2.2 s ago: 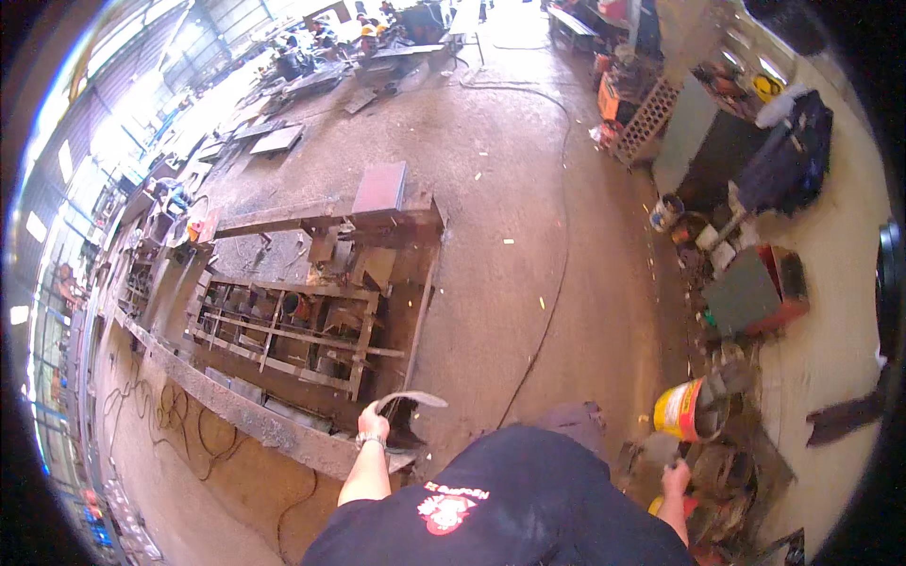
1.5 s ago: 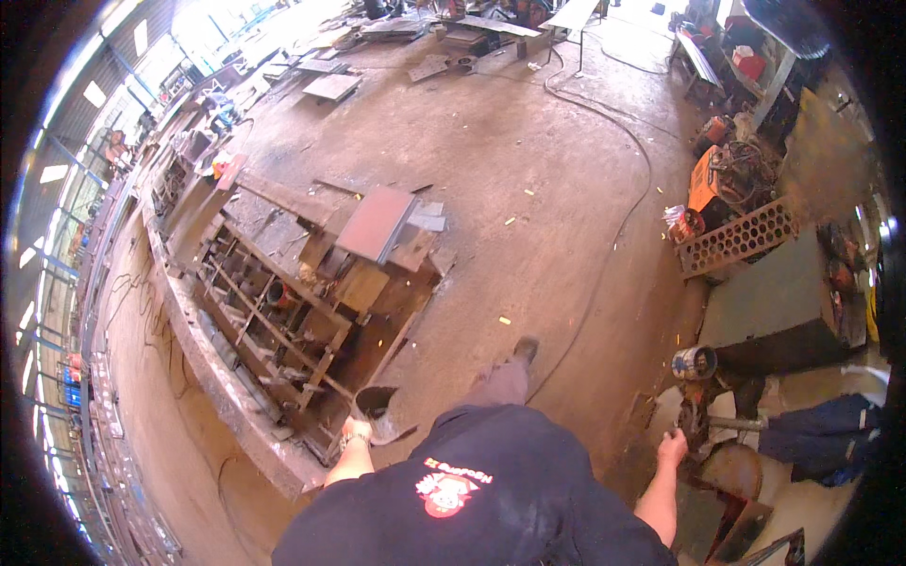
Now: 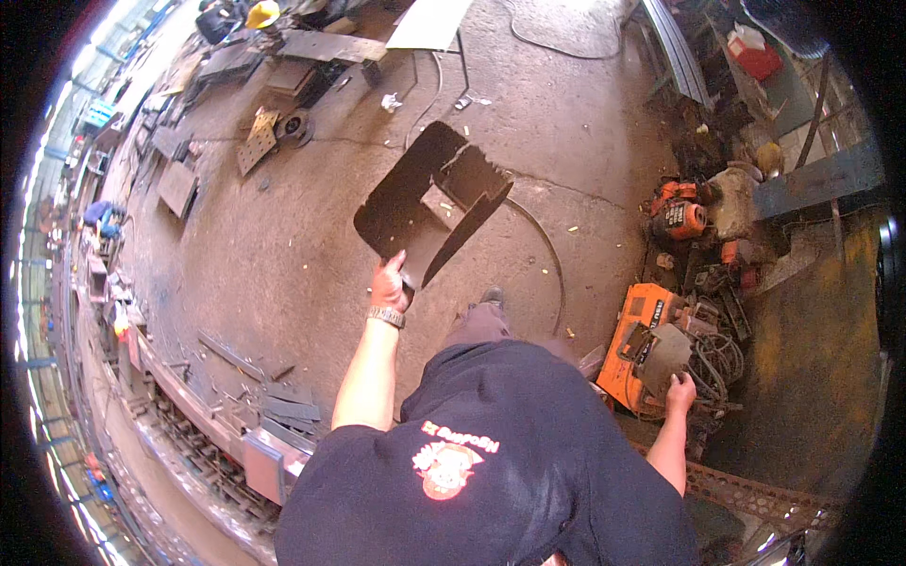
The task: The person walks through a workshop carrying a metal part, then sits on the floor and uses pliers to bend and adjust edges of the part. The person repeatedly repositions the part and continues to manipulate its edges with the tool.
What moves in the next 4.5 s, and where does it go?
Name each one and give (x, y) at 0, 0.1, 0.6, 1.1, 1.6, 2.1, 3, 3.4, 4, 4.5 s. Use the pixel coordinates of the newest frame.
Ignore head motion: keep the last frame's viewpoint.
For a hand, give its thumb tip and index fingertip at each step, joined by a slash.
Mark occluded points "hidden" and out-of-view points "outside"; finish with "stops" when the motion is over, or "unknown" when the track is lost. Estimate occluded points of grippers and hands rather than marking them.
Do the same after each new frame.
large brown welding mask shell: (432, 202) (442, 157) (484, 36) outside outside outside outside stops
small broken welding mask with headband: (660, 357) (659, 344) (666, 254) (662, 67) (655, 76) outside outside outside outside outside
left hand: (404, 253)/(404, 243) (409, 205)/(407, 195) (461, 60)/(461, 58) outside outside outside outside stops
right hand: (672, 379)/(680, 377) (672, 359)/(680, 356) (674, 252)/(681, 253) (678, 75)/(683, 76) (659, 75)/(664, 79) outside outside outside outside outside

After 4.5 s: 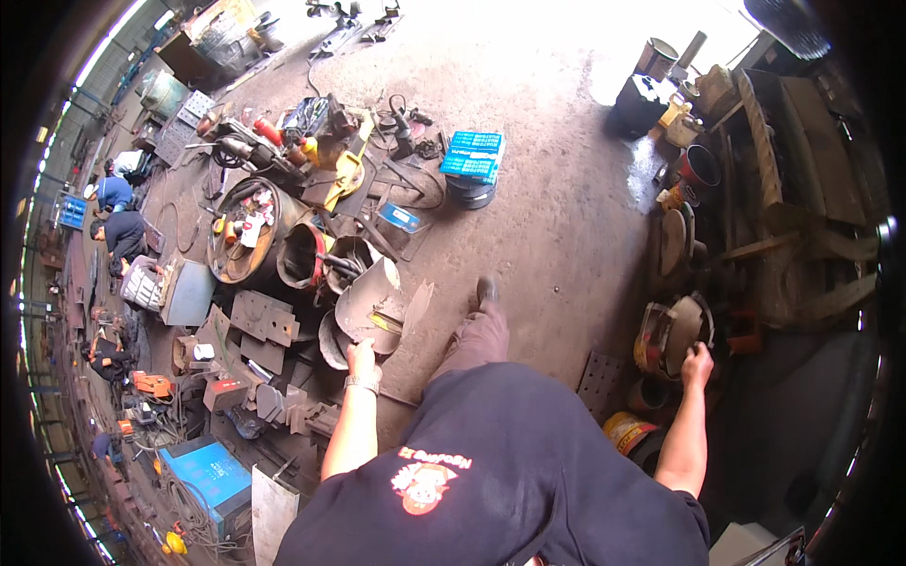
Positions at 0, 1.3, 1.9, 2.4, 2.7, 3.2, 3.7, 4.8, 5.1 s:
large brown welding mask shell: (379, 307) (413, 147) (407, 86) (404, 61) (377, 40) (343, 45) (338, 48) (364, 59) (381, 69)
small broken welding mask with headband: (677, 334) (612, 66) (639, 137) (612, 89) (580, 47) (549, 31) (536, 26) (418, 21) (396, 54)
left hand: (374, 340)/(371, 333) (422, 160)/(416, 168) (411, 95)/(408, 105) (403, 73)/(401, 76) (374, 48)/(368, 56) (343, 53)/(337, 59) (340, 54)/(331, 61) (380, 56)/(372, 66) (397, 66)/(392, 76)
right hand: (691, 348)/(696, 343) (631, 70)/(632, 68) (649, 123)/(651, 124) (624, 79)/(626, 79) (598, 38)/(600, 38) (564, 22)/(567, 21) (548, 13)/(552, 13) (422, 3)/(421, 3) (403, 38)/(402, 41)

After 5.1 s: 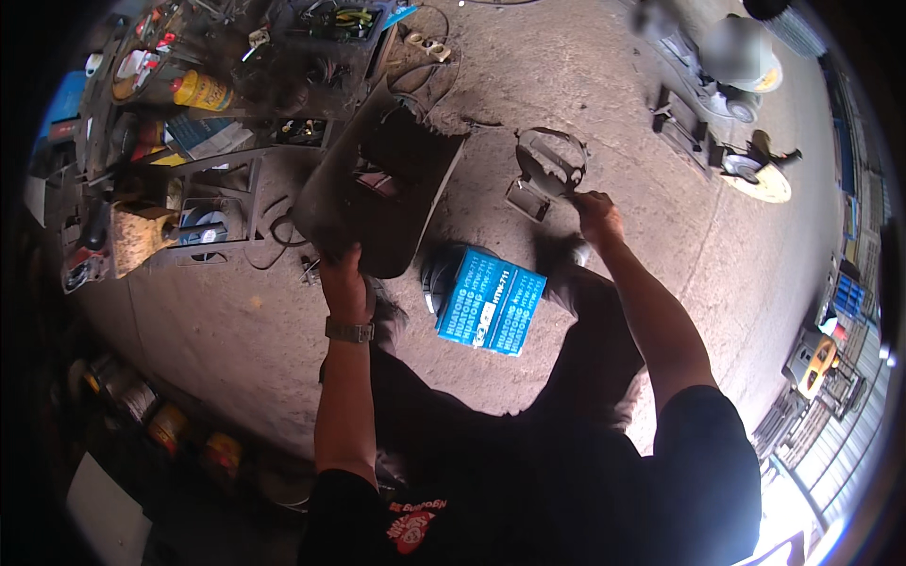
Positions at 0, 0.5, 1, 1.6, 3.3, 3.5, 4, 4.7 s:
large brown welding mask shell: (379, 181) (413, 194) (407, 192) (404, 186) (516, 190) (521, 198) (496, 180) (512, 149)
small broken welding mask with headband: (548, 173) (509, 211) stops
spool stool with blue cardboard top: (488, 301) (488, 301) (483, 314) (468, 337) hidden hidden hidden (481, 332)
left hand: (355, 243)/(343, 222) (390, 235)/(375, 226) (385, 228)/(369, 214) (384, 220)/(370, 207) (458, 206)/(454, 186) (455, 211)/(450, 190) (427, 196)/(418, 180) (445, 179)/(440, 163)
right hand: (577, 203)/(572, 198) (527, 241)/(529, 238) (498, 256)/(498, 260) (463, 272)/(457, 265) (548, 244)/(555, 217) (550, 246)/(557, 219) (538, 227)/(557, 197) (557, 190)/(579, 158)

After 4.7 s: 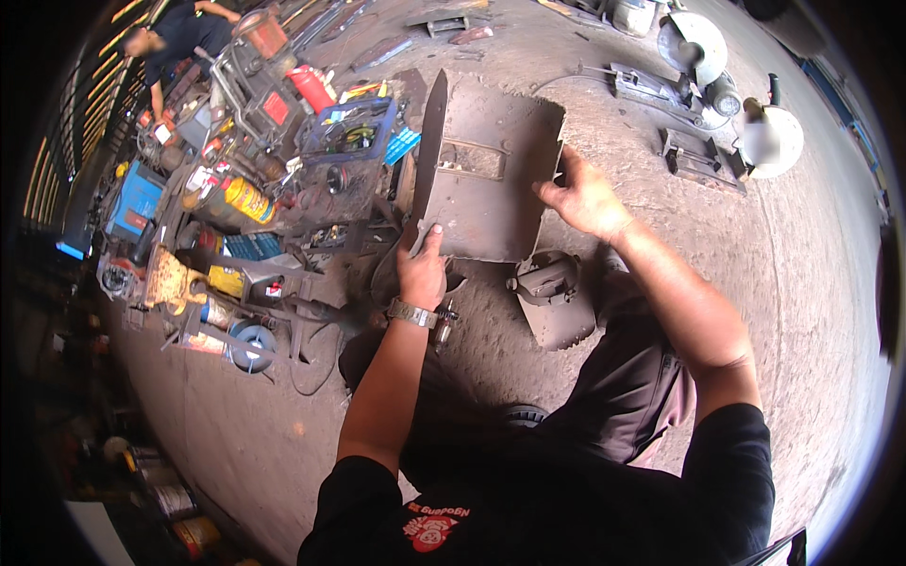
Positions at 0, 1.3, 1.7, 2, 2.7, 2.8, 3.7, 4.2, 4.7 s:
large brown welding mask shell: (486, 170) (527, 183) (534, 172) (521, 195) (513, 202) (515, 202) (511, 201) (517, 209) (517, 205)
left hand: (438, 229)/(433, 219) (501, 255)/(486, 207) (450, 207)/(491, 195) (459, 205)/(473, 204) (478, 211)/(462, 193) (481, 213)/(463, 195) (483, 218)/(465, 195) (461, 216)/(466, 194) (464, 216)/(463, 194)
right hand: (542, 185)/(553, 151) (534, 192)/(531, 178) (596, 174)/(571, 161) (579, 189)/(571, 164) (559, 198)/(564, 179) (557, 199)/(564, 180) (553, 205)/(565, 179) (564, 196)/(564, 196) (561, 196)/(564, 188)

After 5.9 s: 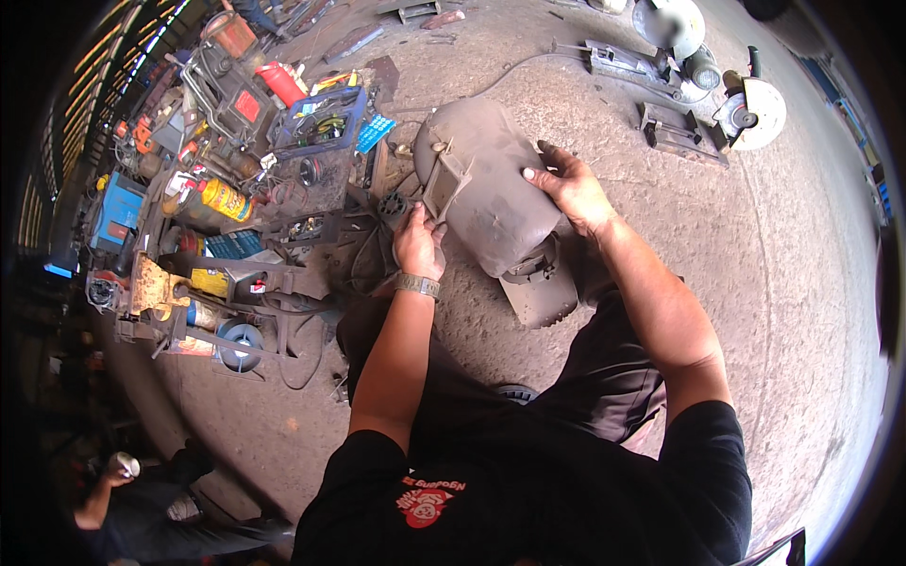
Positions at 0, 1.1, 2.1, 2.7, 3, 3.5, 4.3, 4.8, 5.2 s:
large brown welding mask shell: (484, 181) (490, 172) (457, 176) (456, 169) (459, 171) (469, 195) (463, 214) (468, 236) (475, 233)
left hand: (421, 206)/(424, 202) (423, 202)/(424, 192) (443, 202)/(446, 207) (444, 199)/(447, 204) (444, 205)/(450, 207) (445, 193)/(404, 184) (444, 196)/(435, 201) (463, 222)/(446, 216) (470, 220)/(445, 218)
right hand: (525, 171)/(539, 149) (542, 158)/(544, 146) (486, 223)/(478, 188) (481, 218)/(476, 199) (481, 217)/(481, 200) (494, 205)/(499, 191) (495, 212)/(500, 191) (480, 241)/(495, 231) (478, 238)/(498, 224)

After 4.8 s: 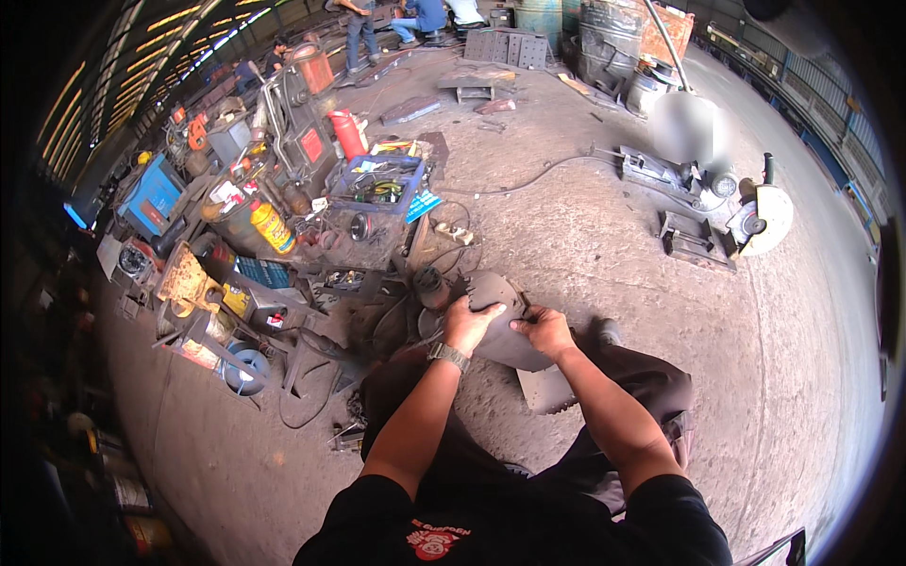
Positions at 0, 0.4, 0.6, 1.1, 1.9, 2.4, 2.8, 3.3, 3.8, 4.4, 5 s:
large brown welding mask shell: (503, 320) (509, 318) (517, 326) (518, 289) (544, 271) (589, 318) (587, 315) (588, 318) (586, 321) (546, 285) (553, 281)
pliers: hidden hidden hidden hidden hidden (388, 190) (387, 187) (357, 169) (371, 148) (596, 291) (593, 280)
left hand: (501, 307)/(486, 299) (507, 306)/(483, 300) (510, 307)/(493, 301) (490, 296)/(486, 291) (483, 280)/(477, 280) (399, 205)/(391, 197) (384, 188)/(388, 175) (359, 170)/(359, 163) (366, 146)/(368, 133) (586, 327)/(608, 315) (513, 249)/(525, 258)
right hand: (512, 325)/(526, 319) (511, 323)/(530, 314) (518, 323)/(537, 320) (526, 321)/(538, 319) (569, 282)/(579, 271) (609, 313)/(610, 303) (610, 312)/(609, 308) (609, 313)/(609, 309) (604, 306)/(609, 305) (618, 264)/(583, 290) (580, 297)/(581, 285)

